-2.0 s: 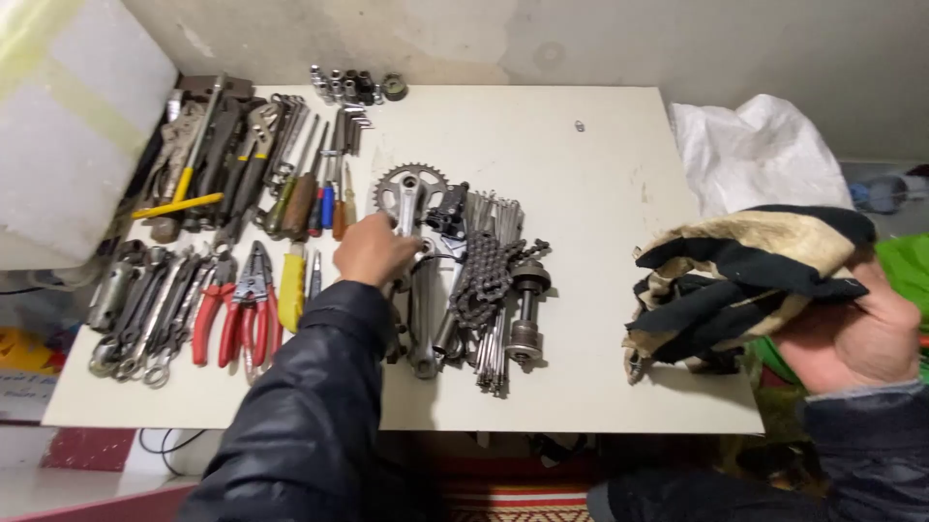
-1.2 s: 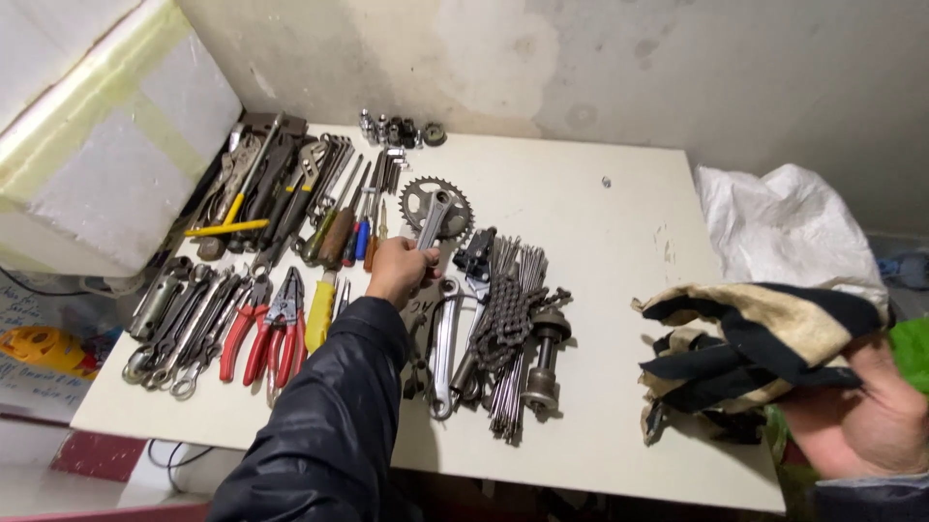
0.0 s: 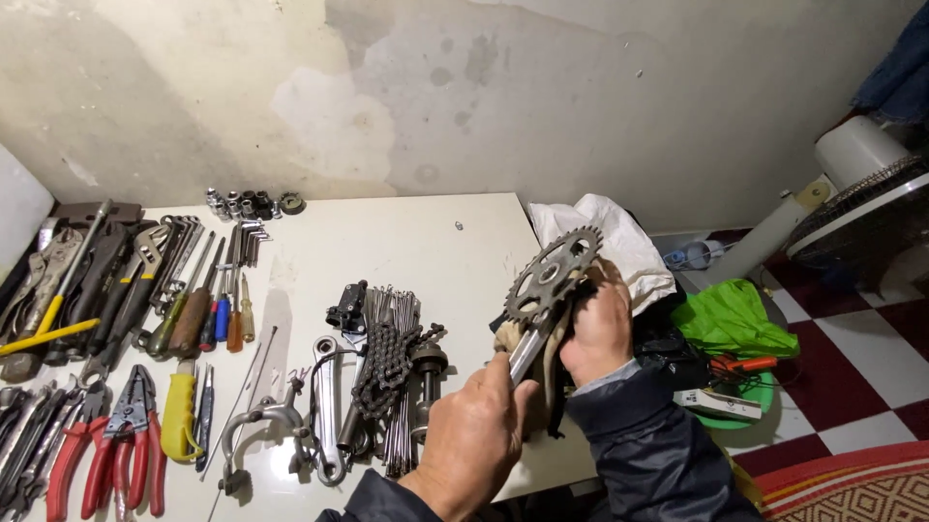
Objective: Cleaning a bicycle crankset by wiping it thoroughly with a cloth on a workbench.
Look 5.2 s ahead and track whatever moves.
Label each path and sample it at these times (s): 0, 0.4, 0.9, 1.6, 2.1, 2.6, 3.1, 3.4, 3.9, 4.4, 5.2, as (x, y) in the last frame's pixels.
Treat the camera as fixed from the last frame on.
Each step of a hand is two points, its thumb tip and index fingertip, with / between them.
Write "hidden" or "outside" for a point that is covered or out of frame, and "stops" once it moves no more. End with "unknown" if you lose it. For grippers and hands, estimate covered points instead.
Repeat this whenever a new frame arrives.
silver crank arm with toothed chainring: (549, 287) (533, 286) (536, 285) (543, 294) (528, 283) (531, 281) (536, 283) (532, 270) (523, 273) (527, 272) (521, 290)
black and beige striped cloth: (559, 326) (541, 319) (526, 313) (539, 329) (545, 310) (547, 311) (561, 302) (531, 318) (527, 313) (511, 326) (546, 306)
left hand: (534, 384)/(512, 366) (523, 379)/(498, 364) (521, 376)/(499, 380) (518, 381)/(498, 359) (521, 371)/(506, 382) (525, 370)/(506, 388) (525, 374)/(513, 389) (515, 368)/(506, 372) (511, 366)/(497, 383) (499, 367)/(494, 387) (513, 373)/(502, 385)
right hand: (583, 272)/(566, 276) (554, 269)/(540, 267) (565, 282)/(551, 275) (568, 268)/(548, 279) (557, 282)/(539, 305) (548, 286)/(535, 291) (559, 293)/(566, 267) (526, 305)/(531, 302) (527, 300)/(534, 308) (505, 327)/(507, 322) (547, 271)/(556, 292)

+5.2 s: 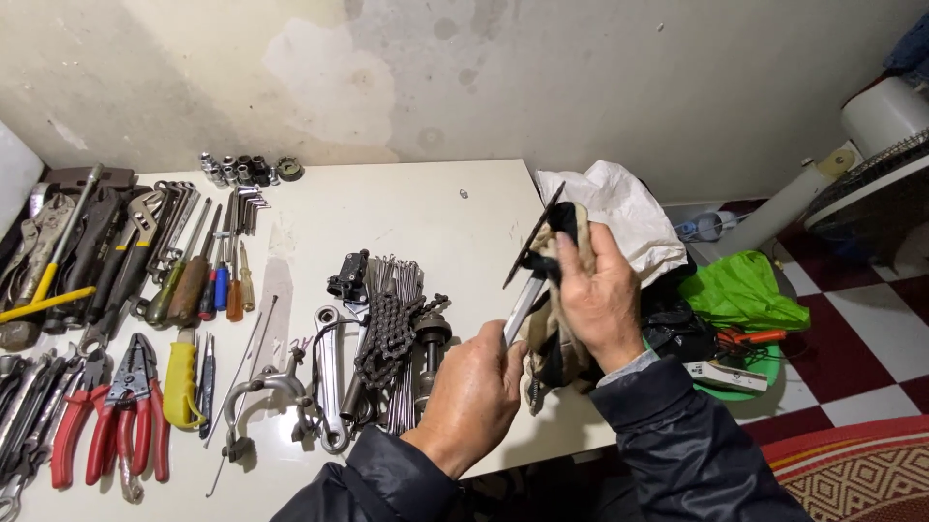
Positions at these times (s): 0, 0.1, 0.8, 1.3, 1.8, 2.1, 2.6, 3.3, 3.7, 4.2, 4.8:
silver crank arm with toothed chainring: (533, 258) (534, 254) (542, 258) (518, 257) (521, 240) (517, 234) (538, 248) (511, 227) (554, 241) (515, 232) (531, 238)
black and beige striped cloth: (559, 276) (557, 277) (559, 278) (553, 297) (576, 300) (600, 292) (573, 302) (562, 349) (555, 360) (573, 335) (597, 292)
left hand: (522, 343)/(510, 356) (517, 342)/(505, 357) (525, 350)/(510, 363) (506, 318)/(514, 330) (495, 312)/(505, 337) (495, 310)/(511, 322) (514, 324)/(531, 327) (495, 315)/(512, 319) (523, 339)/(533, 308) (507, 323)/(519, 334) (511, 324)/(523, 346)
right hand: (561, 238)/(569, 261) (550, 245)/(565, 245) (561, 268)/(574, 267) (555, 265)/(568, 289) (587, 255)/(591, 235) (613, 240)/(619, 223) (572, 243)/(572, 257) (566, 282)/(568, 287) (521, 308)/(555, 301) (587, 279)/(595, 262) (644, 250)/(621, 234)

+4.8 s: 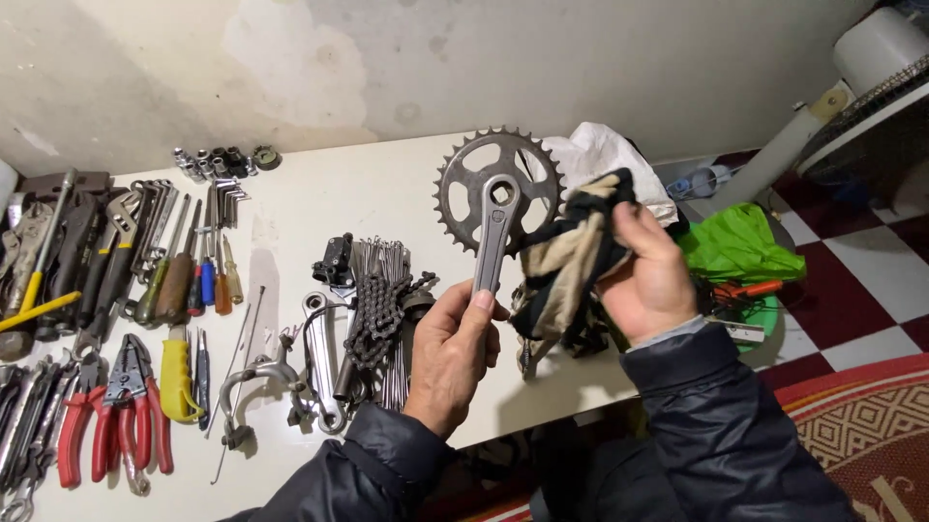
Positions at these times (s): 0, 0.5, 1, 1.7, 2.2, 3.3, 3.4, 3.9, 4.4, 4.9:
silver crank arm with toothed chainring: (499, 204) (495, 200) (522, 204) (553, 221) (624, 201) (548, 238) (525, 255) (507, 295) (505, 309) (460, 260)
black and beige striped cloth: (573, 254) (622, 214) (483, 291) (487, 312) (485, 292) (440, 269) (440, 279) (459, 333) (467, 361) (448, 337)
frayed black and beige rag: (563, 334) (563, 334) (563, 334) (563, 334) (563, 334) (563, 334) (563, 334) (563, 334) (563, 334) (556, 312)
left hand: (486, 294)/(501, 314) (480, 291)/(492, 287) (519, 316)/(511, 272) (502, 307)/(506, 289) (471, 300)/(487, 315) (442, 263)/(439, 271) (441, 263)/(438, 269) (471, 281)/(465, 294) (490, 347)/(495, 344) (458, 302)/(458, 298)
right hand: (616, 206)/(593, 192) (623, 180)/(632, 175) (535, 262)/(533, 254) (559, 229)/(527, 236) (606, 216)/(598, 206) (543, 253)/(553, 266) (527, 284)/(542, 279) (512, 320)/(525, 304) (520, 335)/(521, 296) (583, 336)/(585, 303)

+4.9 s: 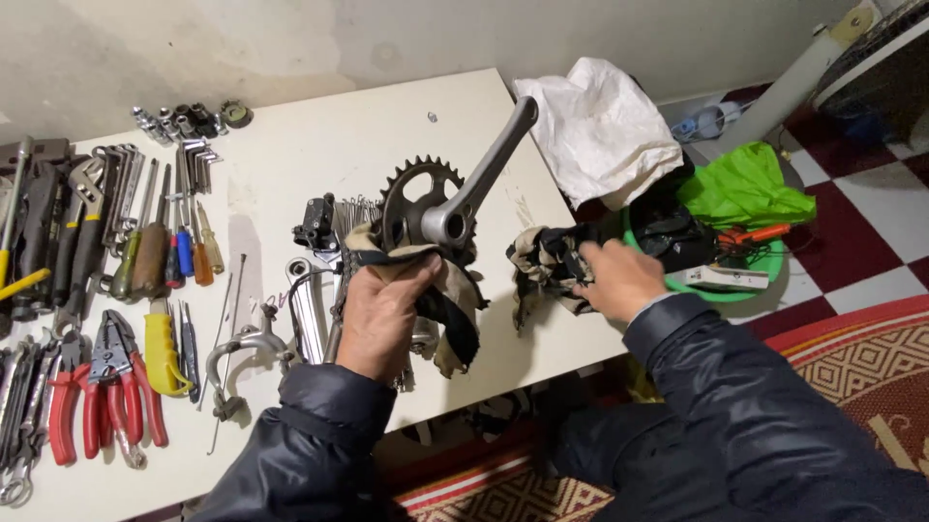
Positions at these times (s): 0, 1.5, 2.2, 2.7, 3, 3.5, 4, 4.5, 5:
silver crank arm with toothed chainring: (444, 215) (491, 203) (510, 224) (512, 248) (513, 235) (501, 217) (510, 242) (514, 242) (475, 248)
black and beige striped cloth: (436, 297) (476, 274) (475, 289) (477, 303) (480, 291) (466, 284) (479, 298) (485, 297) (489, 342)
frayed black and beige rag: (552, 267) (522, 190) (550, 190) (548, 166) (536, 178) (530, 202) (548, 167) (540, 167) (536, 191)
left hand: (444, 260)/(444, 255) (478, 285)/(479, 215) (493, 294)/(487, 233) (485, 304)/(505, 249) (468, 323)/(482, 234) (475, 278)/(467, 221) (485, 299)/(492, 247) (472, 333)/(487, 245) (480, 316)/(483, 298)
right hand: (581, 290)/(583, 255) (511, 199)/(512, 186) (525, 197)/(534, 174) (565, 142)/(554, 140) (543, 161)/(537, 157) (510, 216)/(502, 193) (556, 154)/(557, 154) (549, 155)/(547, 150) (527, 192)/(541, 159)

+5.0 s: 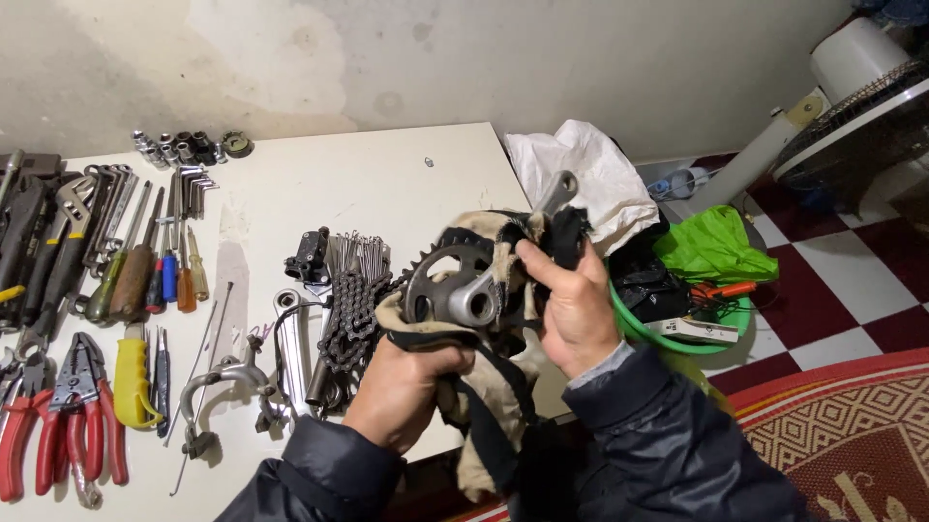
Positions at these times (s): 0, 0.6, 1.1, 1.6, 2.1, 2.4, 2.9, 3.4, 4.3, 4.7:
silver crank arm with toothed chainring: (467, 294) (474, 301) (465, 302) (459, 298) (448, 294) (454, 302) (413, 314) (439, 304) (405, 288) (400, 296)
black and beige striped cloth: (476, 389) (479, 394) (473, 393) (470, 389) (463, 388) (455, 394) (377, 387) (431, 391) (415, 385) (414, 389)
frayed black and beige rag: (530, 246) (613, 203) (553, 211) (532, 221) (500, 254) (559, 228) (573, 268) (582, 228) (467, 321) (467, 331)
left hand: (469, 361)/(473, 344) (468, 365)/(424, 371) (469, 366)/(422, 372) (463, 362)/(411, 371) (453, 359)/(409, 363) (442, 366)/(410, 374) (398, 358)/(400, 325) (396, 284)/(433, 305) (380, 275)/(414, 297) (384, 263)/(393, 295)
right hand: (520, 246)/(534, 216) (602, 207)/(603, 193) (532, 231)/(553, 216) (529, 241)/(542, 199) (517, 292)/(497, 245) (560, 234)/(555, 198) (553, 271)/(547, 236) (575, 227)/(582, 206) (472, 322)/(438, 285) (455, 326)/(435, 291)

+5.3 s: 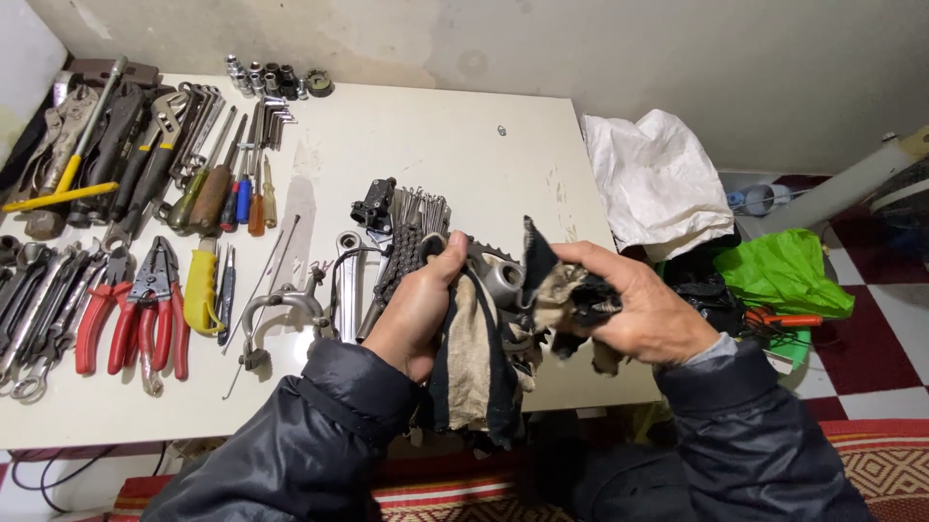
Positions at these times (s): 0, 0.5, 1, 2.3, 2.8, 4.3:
silver crank arm with toothed chainring: (499, 274) (496, 273) (492, 256) (487, 243) (511, 256) (519, 259)
black and beige striped cloth: (472, 355) (466, 349) (475, 350) (479, 359) (493, 332) (484, 338)
frayed black and beige rag: (566, 297) (557, 294) (542, 306) (522, 296) (597, 270) (560, 320)
left hand: (469, 225)/(471, 264) (469, 215)/(465, 253) (487, 221)/(512, 268) (498, 238)/(511, 272) (501, 272)/(491, 284) (495, 271)/(504, 308)
right hand: (556, 310)/(535, 249) (548, 300)/(540, 255) (515, 306)/(508, 258) (508, 292)/(499, 259) (611, 247)/(606, 214) (537, 293)/(539, 276)

